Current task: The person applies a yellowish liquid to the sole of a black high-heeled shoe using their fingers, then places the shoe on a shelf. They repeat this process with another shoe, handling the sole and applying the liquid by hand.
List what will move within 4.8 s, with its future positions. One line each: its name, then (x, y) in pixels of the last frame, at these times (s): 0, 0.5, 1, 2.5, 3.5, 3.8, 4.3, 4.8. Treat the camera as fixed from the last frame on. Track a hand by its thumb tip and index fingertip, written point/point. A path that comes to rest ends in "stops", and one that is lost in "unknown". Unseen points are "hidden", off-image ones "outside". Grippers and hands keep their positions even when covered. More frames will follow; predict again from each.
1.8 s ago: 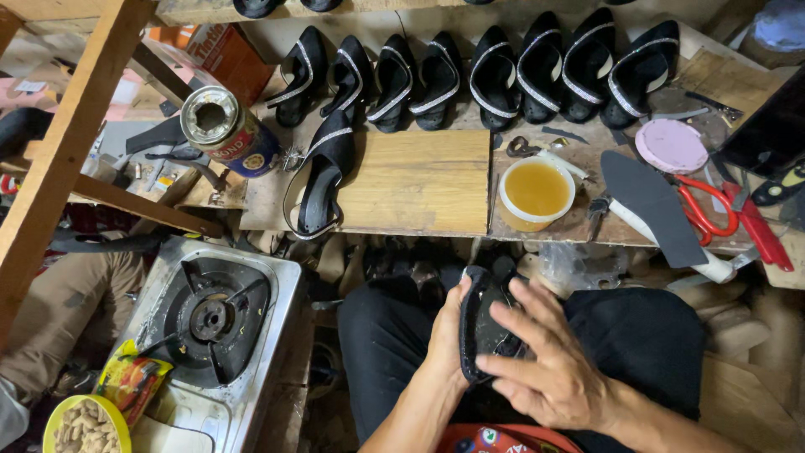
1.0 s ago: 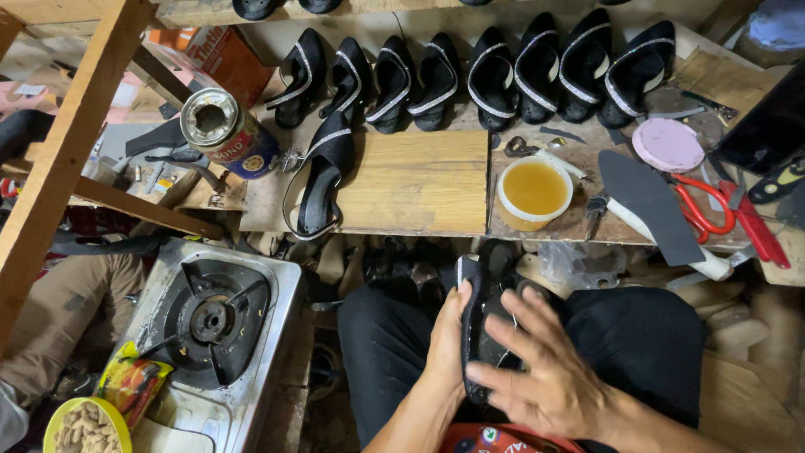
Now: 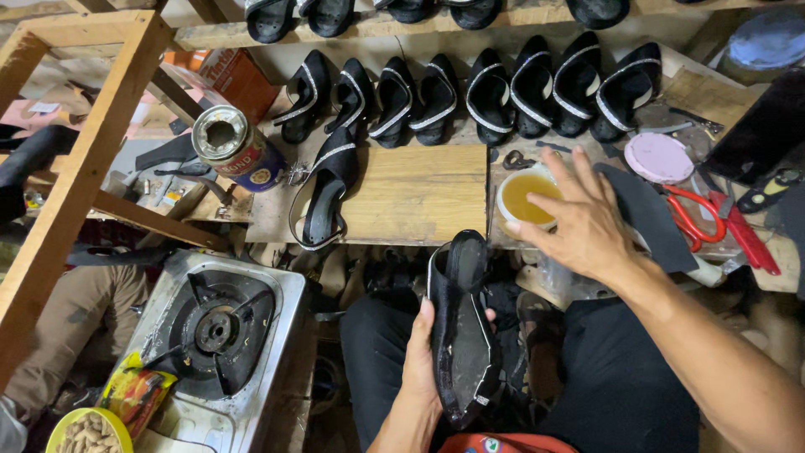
black slingback shoe with rhinestone strap: (463, 331) (468, 331) (483, 327) (468, 291) (478, 300) (486, 309) (487, 311) (491, 316)
left hand: (427, 301)/(471, 296) (436, 299)/(466, 291) (455, 300)/(472, 276) (441, 253)/(463, 239) (454, 263)/(476, 243) (465, 275)/(488, 258) (467, 280)/(488, 259) (467, 286)/(494, 266)
right hand: (515, 231)/(531, 196) (531, 225)/(538, 234) (495, 353)/(479, 299) (524, 232)/(533, 199) (534, 260)/(525, 235) (513, 284)/(500, 223) (517, 301)/(494, 279) (516, 280)/(504, 252)

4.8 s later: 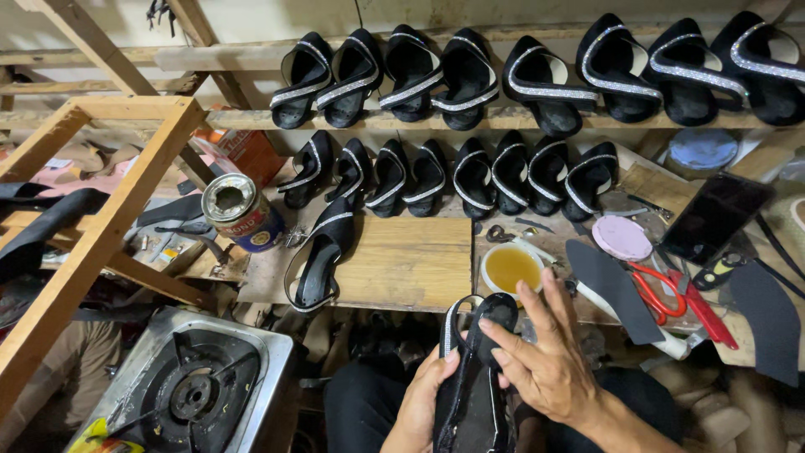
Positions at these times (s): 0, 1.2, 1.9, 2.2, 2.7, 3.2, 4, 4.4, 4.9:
black slingback shoe with rhinestone strap: (478, 384) (454, 334) (486, 388) (475, 361) (447, 344) (465, 342) (468, 348) (470, 351) (472, 355)
left hand: (454, 352)/(480, 332) (406, 333)/(418, 304) (369, 359)/(460, 383) (424, 363)/(471, 361) (416, 358)/(443, 340) (434, 358)/(463, 336) (439, 359)/(469, 341) (444, 361)/(471, 341) (440, 361)/(466, 354)
right hand: (501, 347)/(489, 319) (526, 384)/(530, 311) (562, 356)/(521, 294) (520, 298)/(515, 275) (521, 299)/(531, 300) (477, 390)/(463, 352) (483, 389)/(469, 354) (484, 395)/(471, 366) (486, 370)/(475, 336)

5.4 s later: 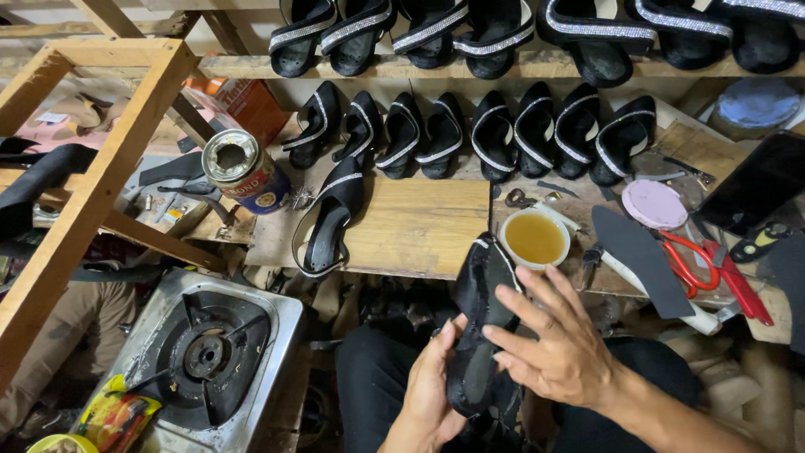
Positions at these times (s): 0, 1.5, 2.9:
black slingback shoe with rhinestone strap: (481, 322) (463, 300) (473, 293)
left hand: (446, 324)/(483, 311) (424, 311)/(463, 286) (433, 306)/(473, 287)
right hand: (503, 354)/(495, 325) (510, 308)/(506, 288) (487, 376)/(471, 344)

